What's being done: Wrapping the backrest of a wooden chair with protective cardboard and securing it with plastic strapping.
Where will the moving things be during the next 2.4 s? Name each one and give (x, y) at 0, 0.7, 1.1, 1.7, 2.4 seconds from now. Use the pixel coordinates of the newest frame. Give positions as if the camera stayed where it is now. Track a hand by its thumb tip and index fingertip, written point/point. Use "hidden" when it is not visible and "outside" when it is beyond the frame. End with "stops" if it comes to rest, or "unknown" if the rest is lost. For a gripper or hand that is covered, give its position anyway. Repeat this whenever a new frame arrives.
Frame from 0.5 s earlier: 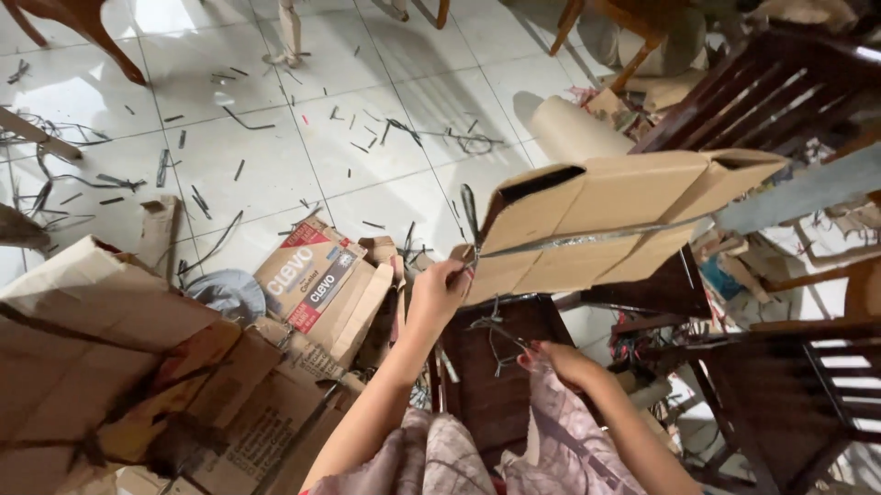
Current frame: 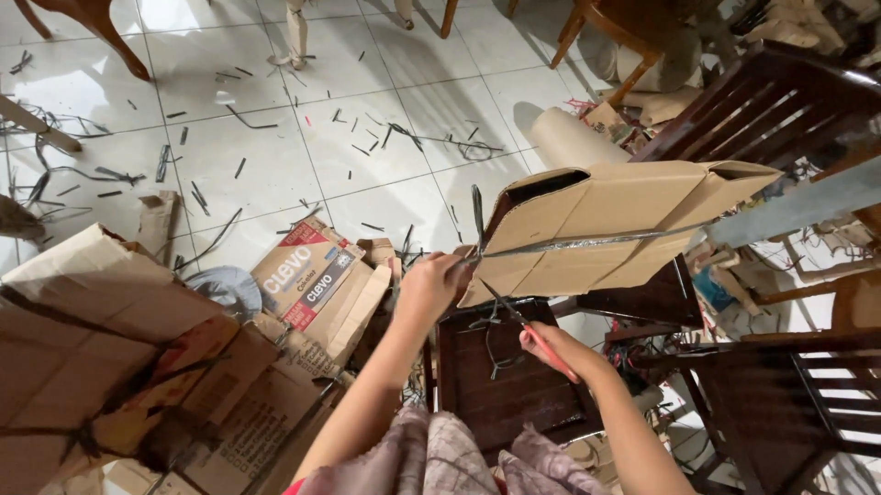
red-handled scissors: (529, 330) (495, 314) (491, 317) (451, 346) (600, 457)
piece of dark plastic strapping: (489, 333) (487, 340) (459, 284) (416, 359) (592, 373)
left hand: (462, 272)/(460, 268) (443, 290)/(445, 293) (452, 297)/(450, 296) (411, 363)/(412, 357) (482, 324)/(502, 357)
right hand: (514, 337)/(517, 336) (490, 304)/(494, 338) (485, 306)/(496, 343) (439, 366)/(455, 375) (583, 449)/(631, 492)

